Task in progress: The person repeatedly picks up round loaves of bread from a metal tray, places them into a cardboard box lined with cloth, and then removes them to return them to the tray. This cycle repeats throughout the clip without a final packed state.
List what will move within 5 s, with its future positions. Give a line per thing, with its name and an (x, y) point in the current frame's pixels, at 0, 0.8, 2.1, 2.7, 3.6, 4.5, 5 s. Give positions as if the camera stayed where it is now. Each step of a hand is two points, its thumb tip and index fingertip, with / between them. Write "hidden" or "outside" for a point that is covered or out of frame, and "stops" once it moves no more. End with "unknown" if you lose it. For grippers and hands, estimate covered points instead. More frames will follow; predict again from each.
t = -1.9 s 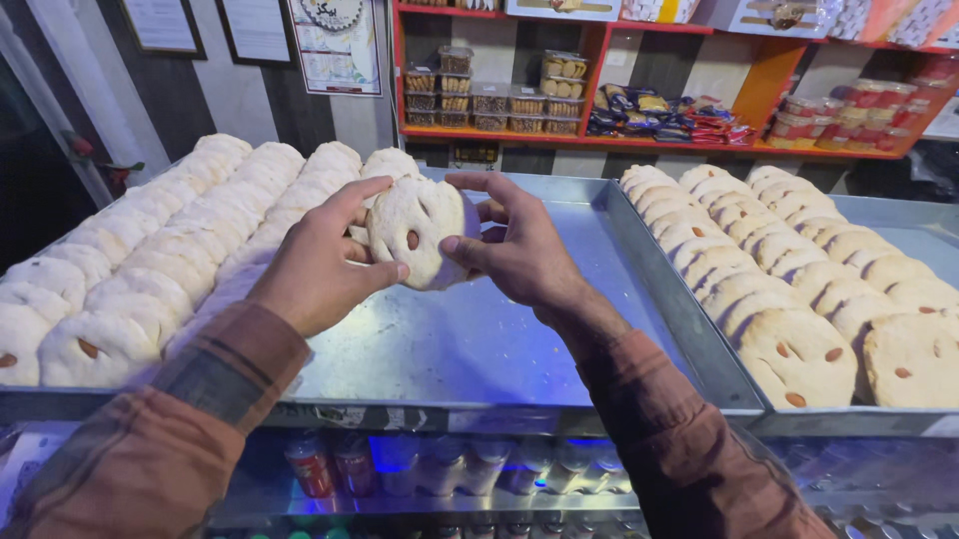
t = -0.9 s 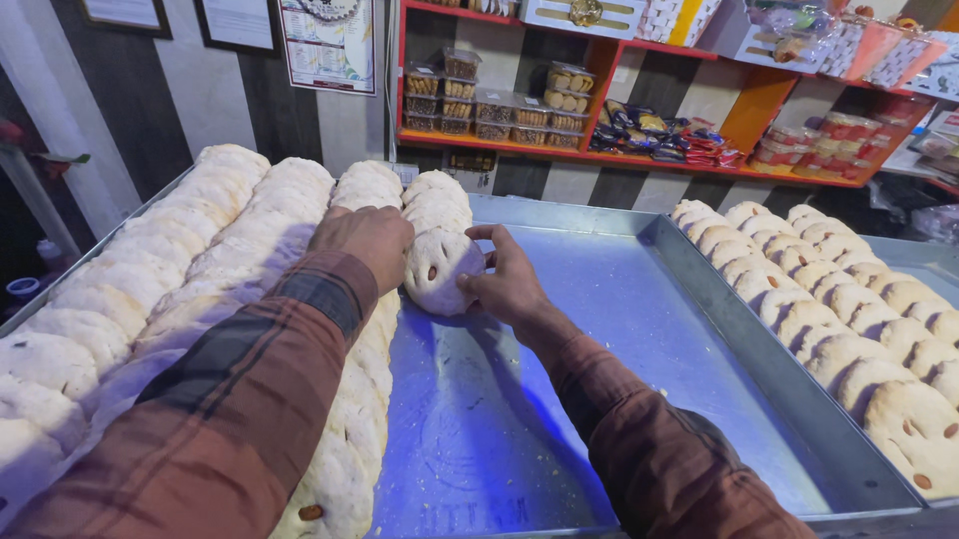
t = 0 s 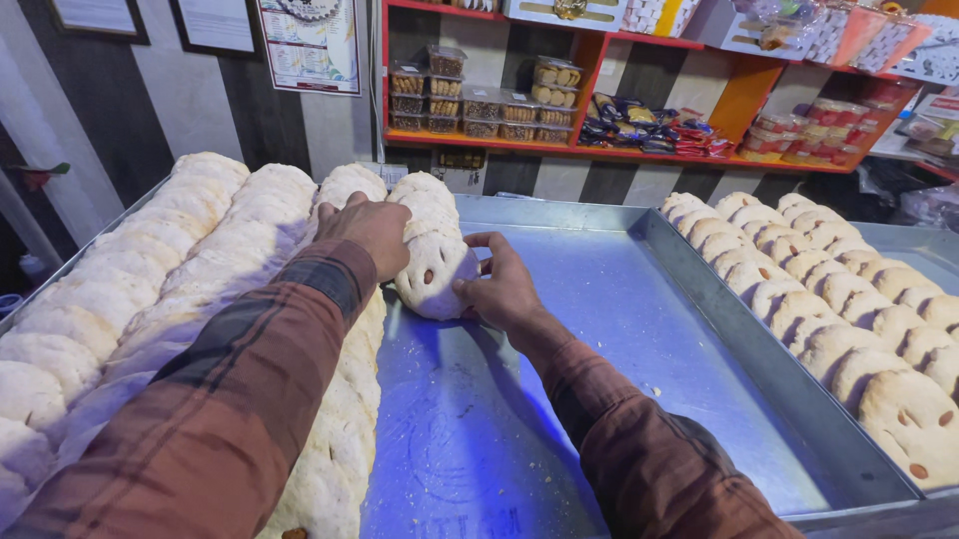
left hand: (402, 243)/(403, 236) (390, 255)/(410, 230) (394, 272)/(395, 244) (428, 258)/(430, 239) (578, 515)/(582, 498) outside outside
right hand: (454, 283)/(465, 246) (438, 276)/(461, 239) (441, 291)/(466, 247) (515, 267)/(512, 261) (711, 531)/outside outside outside

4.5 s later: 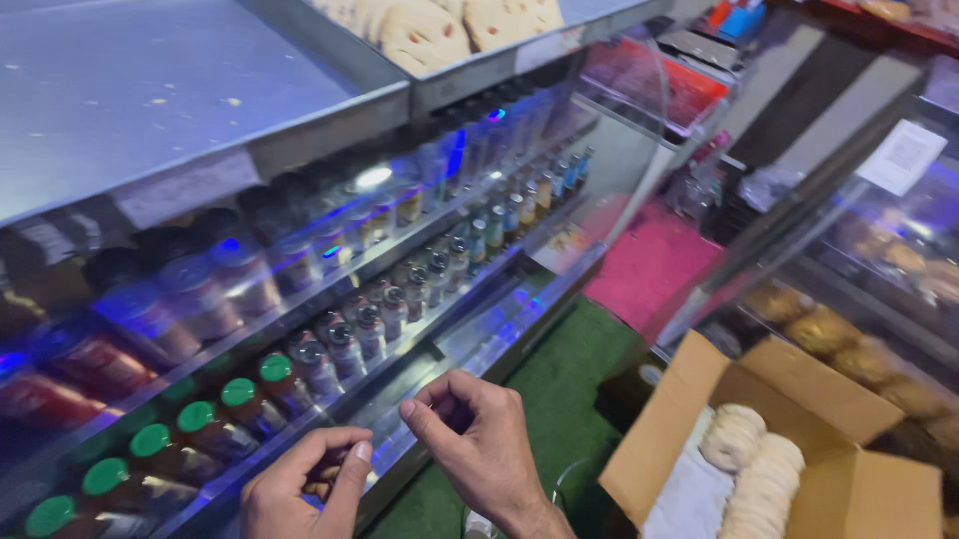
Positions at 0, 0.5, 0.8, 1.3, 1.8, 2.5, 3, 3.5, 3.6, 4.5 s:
round pale bread with an almond: (725, 448) (725, 448) (725, 448) (725, 448) (725, 448) (725, 448) (733, 459) (725, 462) (724, 462) (725, 471)
left hand: (361, 446)/(370, 439) (562, 470)/(566, 466) (671, 475)/(673, 473) (789, 506)/(788, 508) (747, 483)/(745, 485) (726, 454)/(719, 440) (718, 453)/(715, 445) (711, 464)/(710, 456) (710, 464)/(709, 459) (734, 473)/(720, 458)
right hand: (403, 403)/(417, 420) (606, 488)/(607, 493) (707, 504)/(712, 494) (801, 535)/(798, 527) (786, 510)/(781, 505) (754, 470)/(756, 458) (754, 467)/(762, 454) (747, 470)/(748, 459) (748, 467)/(747, 458) (750, 471)/(744, 476)

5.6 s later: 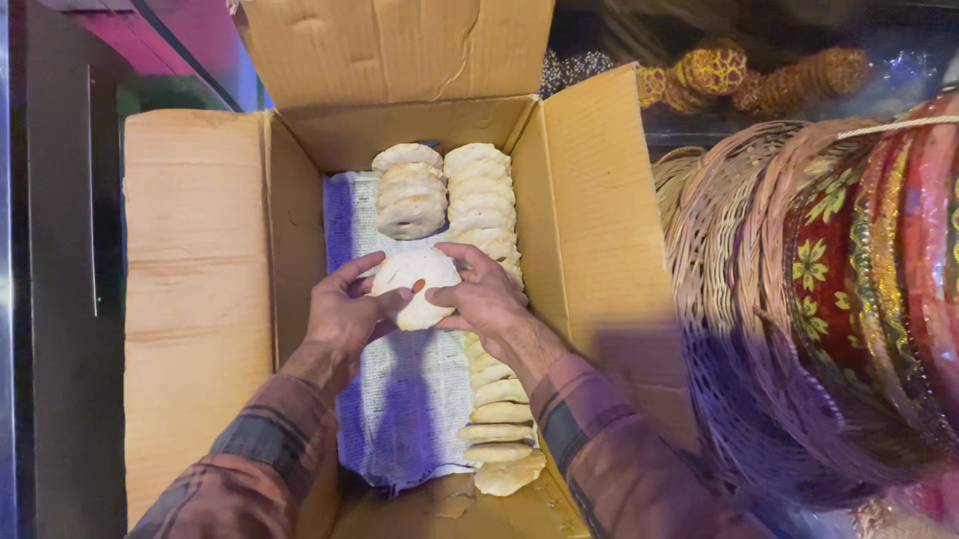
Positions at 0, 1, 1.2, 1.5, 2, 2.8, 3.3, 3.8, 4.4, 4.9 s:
round pale bread with an almond: (415, 287) (420, 369) (411, 421) (381, 522) outside hidden hidden hidden hidden hidden
left hand: (416, 293)/(384, 255) (407, 383)/(381, 343) (401, 429)/(372, 384) (378, 517)/(334, 447) outside outside unknown
right hand: (426, 295)/(438, 248) (434, 360)/(437, 313) (427, 402)/(429, 346) (405, 477)/(402, 409) outside unknown

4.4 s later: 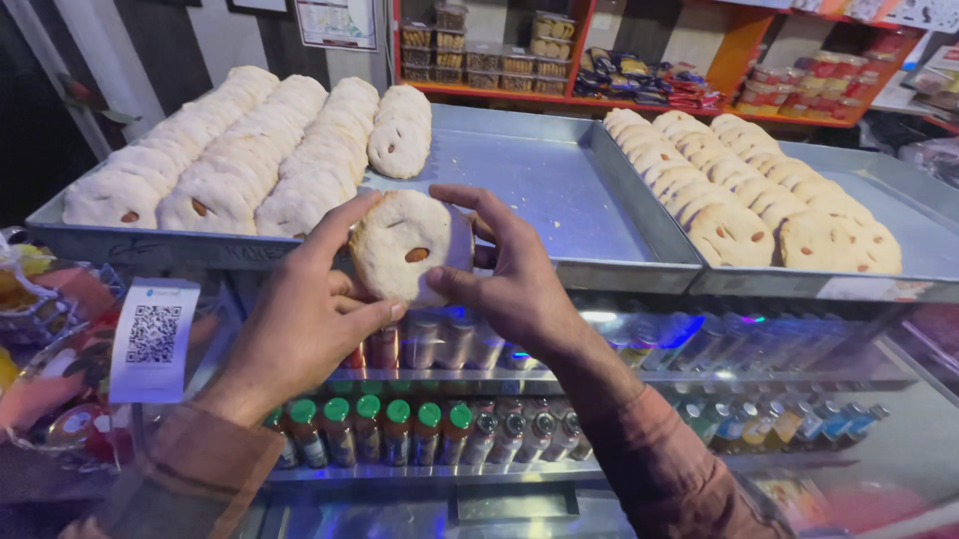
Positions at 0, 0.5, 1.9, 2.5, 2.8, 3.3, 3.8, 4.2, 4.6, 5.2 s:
round pale bread with an almond: (411, 249) (415, 166) (393, 160) (384, 162) (384, 162) (388, 166) (385, 162) stops
left hand: (401, 313)/(385, 196) (376, 185)/(383, 151) (374, 182)/(378, 171) (361, 185)/(366, 166) (363, 187)/(367, 171) (375, 200)/(376, 174) (374, 199)/(385, 170) (379, 202)/(386, 184) (392, 170)/(393, 168) (415, 275)/(426, 263)
right hand: (427, 281)/(431, 197) (428, 172)/(438, 129) (404, 174)/(425, 154) (387, 173)/(413, 165) (389, 179)/(411, 170) (396, 177)/(416, 171) (412, 159)/(435, 160) (423, 159)/(438, 156) (445, 166)/(454, 169) (512, 291)/(517, 300)

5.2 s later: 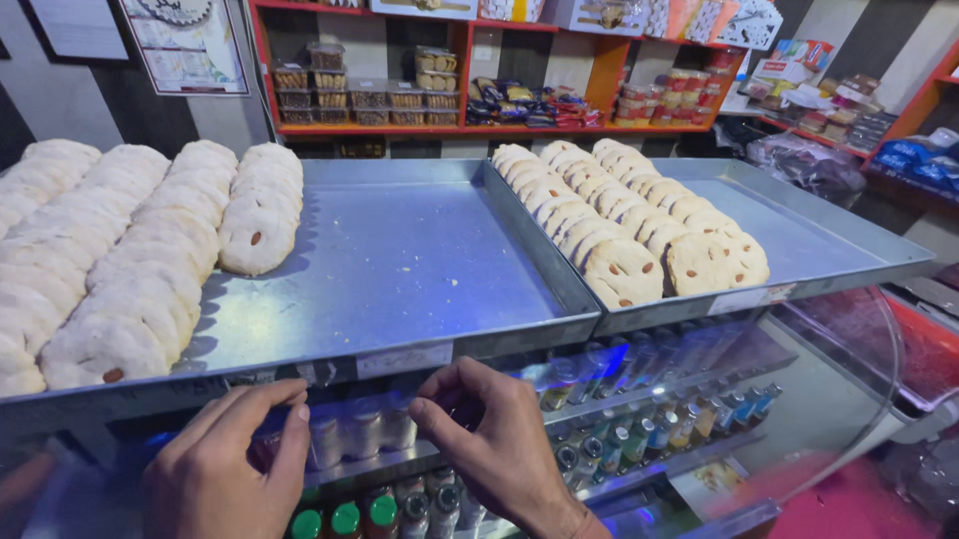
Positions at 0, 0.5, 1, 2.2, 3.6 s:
left hand: (292, 403)/(304, 384) outside outside outside outside
right hand: (414, 403)/(422, 411) outside outside outside outside

